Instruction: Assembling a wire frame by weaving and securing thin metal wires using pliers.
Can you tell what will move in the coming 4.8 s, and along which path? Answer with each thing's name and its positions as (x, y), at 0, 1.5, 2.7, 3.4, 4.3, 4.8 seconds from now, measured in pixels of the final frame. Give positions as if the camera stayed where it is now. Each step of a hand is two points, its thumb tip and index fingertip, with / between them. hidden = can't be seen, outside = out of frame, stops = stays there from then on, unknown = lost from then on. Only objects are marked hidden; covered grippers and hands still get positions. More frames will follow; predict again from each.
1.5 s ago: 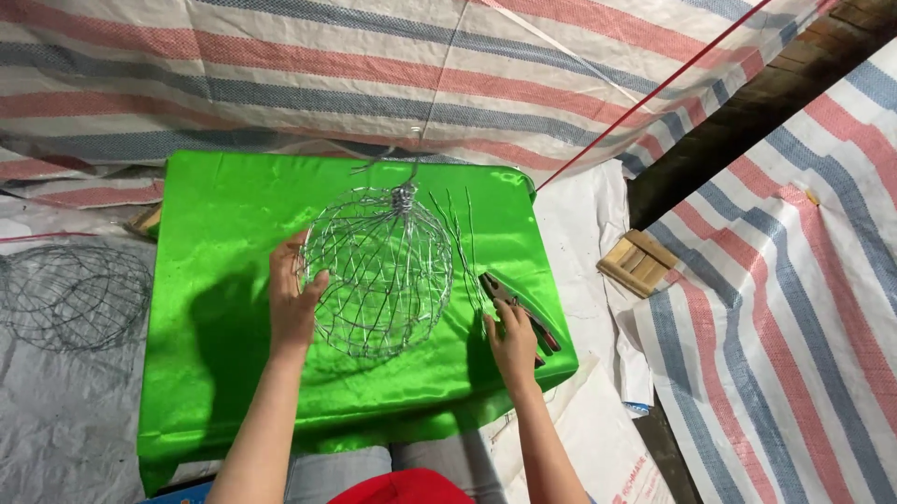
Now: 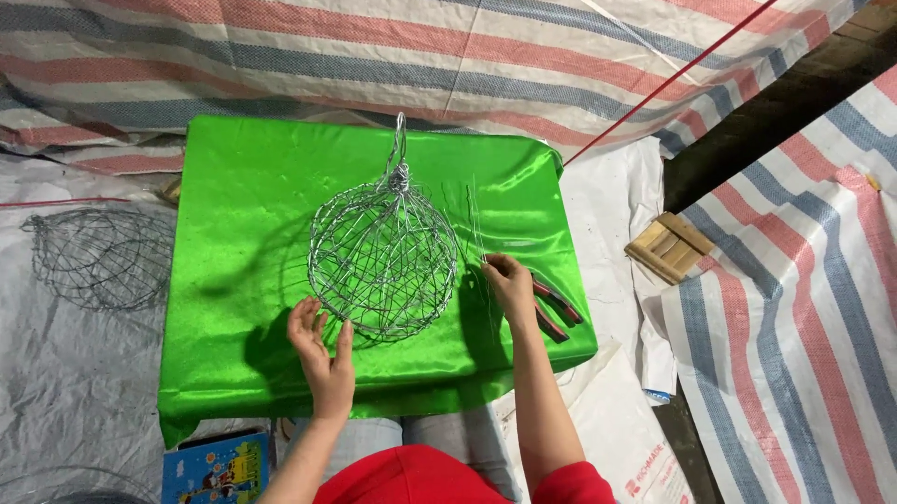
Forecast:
round wire basket frame with hook: (383, 260) (383, 260) (388, 286) (385, 313) (382, 314) (378, 315)
bunch of thin straight wires: (478, 245) (475, 309) (475, 309) hidden hidden hidden
left hand: (345, 326)/(305, 304) outside (413, 215)/(426, 183) (430, 257)/(441, 235) (418, 260)/(432, 239) (408, 261)/(423, 238)
right hand: (482, 267)/(483, 259) (487, 306)/(483, 298) (458, 271)/(461, 247) (446, 287)/(448, 277) (432, 295)/(429, 278) (430, 296)/(432, 276)

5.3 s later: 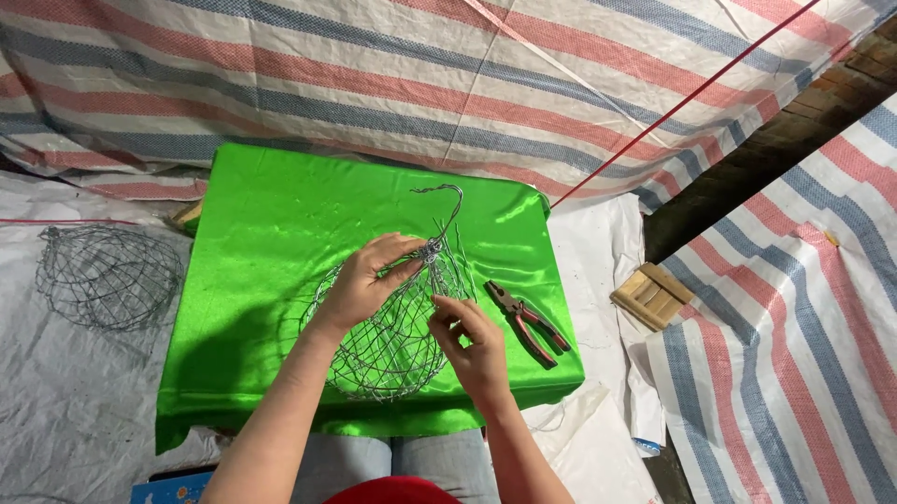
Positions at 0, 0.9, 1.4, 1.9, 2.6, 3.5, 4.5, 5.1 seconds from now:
round wire basket frame with hook: (384, 321) (384, 317) (385, 320) (386, 320) (382, 319) (384, 317) (402, 302) (374, 255)
left hand: (417, 262)/(430, 242) (434, 332)/(406, 257) (441, 333)/(396, 253) (442, 332)/(400, 255) (444, 329)/(401, 256) (449, 338)/(396, 251) (426, 245)/(431, 224) (412, 177)/(393, 170)
right hand: (432, 322)/(433, 297) (426, 315)/(441, 305) (437, 300)/(435, 289) (433, 288)/(432, 282) (438, 277)/(443, 265) (485, 288)/(478, 274) (519, 316)/(514, 305) (511, 320)/(507, 309)

